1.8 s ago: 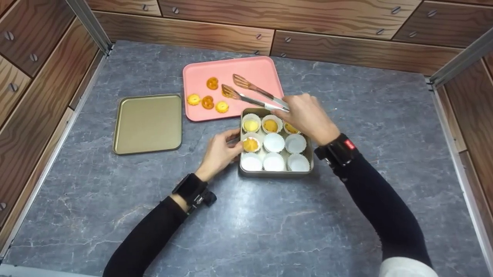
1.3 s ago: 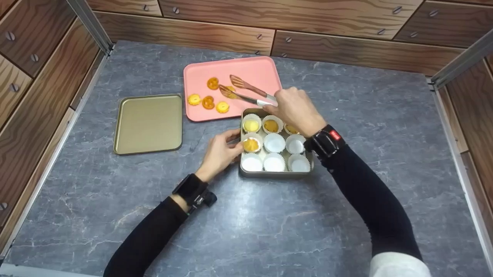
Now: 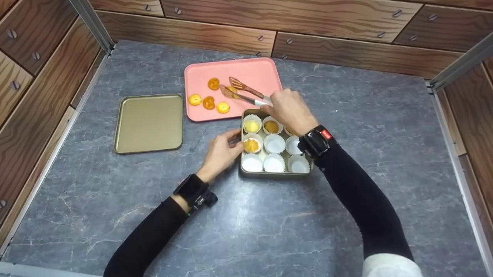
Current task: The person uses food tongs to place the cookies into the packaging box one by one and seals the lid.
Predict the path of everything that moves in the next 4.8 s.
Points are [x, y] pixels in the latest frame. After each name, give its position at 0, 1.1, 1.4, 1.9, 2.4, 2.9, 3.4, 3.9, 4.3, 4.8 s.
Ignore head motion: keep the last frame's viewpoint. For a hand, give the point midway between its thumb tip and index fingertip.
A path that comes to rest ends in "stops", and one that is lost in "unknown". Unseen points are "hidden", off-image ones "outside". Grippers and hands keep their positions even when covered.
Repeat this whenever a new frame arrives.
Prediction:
metal food tongs: [250, 95] [256, 94] [263, 94] [285, 108] [301, 130] [310, 147] [309, 155] [308, 155] [308, 152] [299, 130]
round golden swirl cookie: [230, 91] [233, 86] [238, 84] [257, 93] [269, 114] [279, 131] [275, 141] [273, 144] stops
right hand: [273, 113] [281, 115] [289, 115] [312, 133] [328, 154] [338, 166] [336, 175] [333, 174] [334, 170] [325, 148]

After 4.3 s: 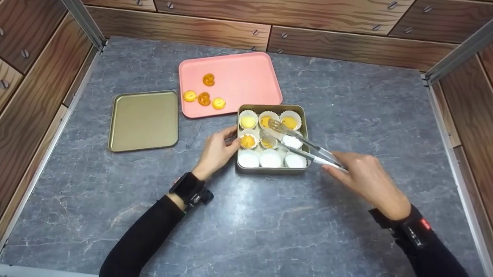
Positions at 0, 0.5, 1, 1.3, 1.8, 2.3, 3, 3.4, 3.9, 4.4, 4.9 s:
metal food tongs: [304, 146] [295, 125] [266, 104] [255, 99] [246, 101] [240, 104] [241, 103] [243, 100] [245, 97] [265, 93] [281, 96]
round yellow cookie: [219, 103] [219, 103] [219, 103] [219, 103] [219, 103] [219, 103] [221, 99] [223, 97] [226, 92] [245, 88] [260, 90]
right hand: [330, 164] [321, 142] [294, 123] [285, 119] [276, 119] [270, 120] [270, 119] [272, 118] [273, 116] [290, 112] [310, 116]

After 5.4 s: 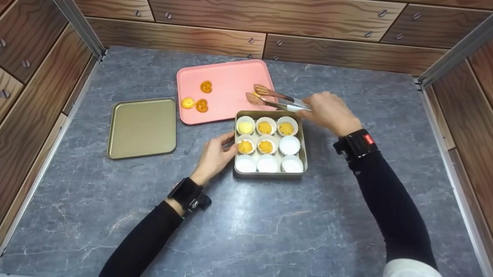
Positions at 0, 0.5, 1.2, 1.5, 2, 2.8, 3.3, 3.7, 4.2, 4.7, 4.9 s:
metal food tongs: [279, 100] [282, 99] [296, 101] [307, 116] [322, 137] [324, 151] [321, 151] [319, 145] [290, 122] [263, 104] [254, 95]
round yellow cookie: [256, 95] [259, 92] [269, 87] [275, 101] [288, 122] [290, 143] [287, 148] stops
right hand: [304, 116] [305, 115] [321, 121] [335, 136] [353, 154] [360, 170] [356, 169] [354, 165] [321, 141] [292, 121] [283, 115]

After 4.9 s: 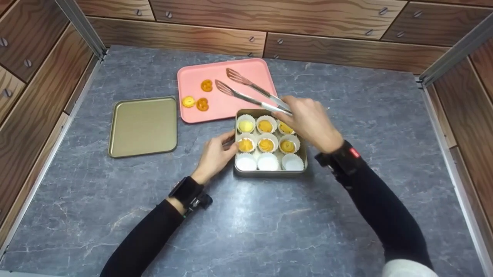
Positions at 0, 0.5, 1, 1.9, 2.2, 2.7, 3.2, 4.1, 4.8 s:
metal food tongs: [254, 94] [237, 92] [229, 91] [240, 90] [255, 92] [271, 93] [284, 95] [298, 117] [292, 148]
brown pretzel-shaped cookie: [206, 85] [206, 85] [207, 83] [223, 84] [236, 87] [254, 86] [260, 82] [266, 101] [252, 141]
right hand: [283, 113] [264, 112] [254, 109] [266, 107] [280, 110] [296, 113] [307, 114] [326, 138] [325, 161]

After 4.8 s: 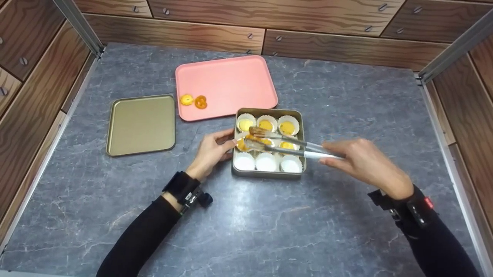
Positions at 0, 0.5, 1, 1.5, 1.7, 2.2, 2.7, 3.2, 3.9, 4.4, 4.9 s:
metal food tongs: [291, 146] [287, 159] [282, 162] [285, 156] [282, 146] [264, 113] [238, 106] [225, 106] [219, 104] [235, 100] [239, 99]
brown pretzel-shaped cookie: [251, 138] [247, 154] [243, 160] [244, 163] stops
brown pretzel-shaped cookie: [200, 102] [200, 102] [200, 102] [200, 102] [200, 102] [200, 102] [200, 102] [200, 102] [201, 100] [219, 97] [221, 97]
right hand: [324, 159] [320, 168] [314, 170] [319, 166] [316, 157] [293, 130] [270, 125] [256, 123] [248, 120] [264, 116] [269, 115]

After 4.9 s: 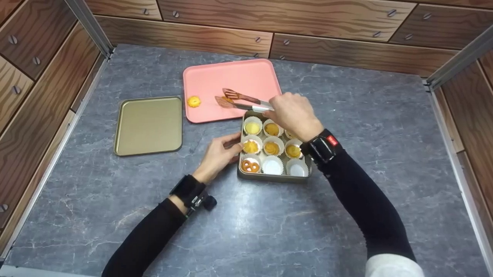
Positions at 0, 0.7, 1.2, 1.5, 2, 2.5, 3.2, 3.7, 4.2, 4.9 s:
metal food tongs: [246, 102] [254, 99] [255, 100] [264, 99] [278, 100] [281, 101] [292, 100] [300, 111] [307, 127] [312, 148]
brown pretzel-shaped cookie: [228, 100] [225, 105] [233, 99] [241, 96] [255, 94] [257, 93] [266, 89] [271, 98] [276, 112] [272, 134]
right hand: [276, 119] [281, 116] [283, 116] [288, 113] [305, 119] [307, 121] [318, 120] [326, 129] [337, 145] [346, 163]

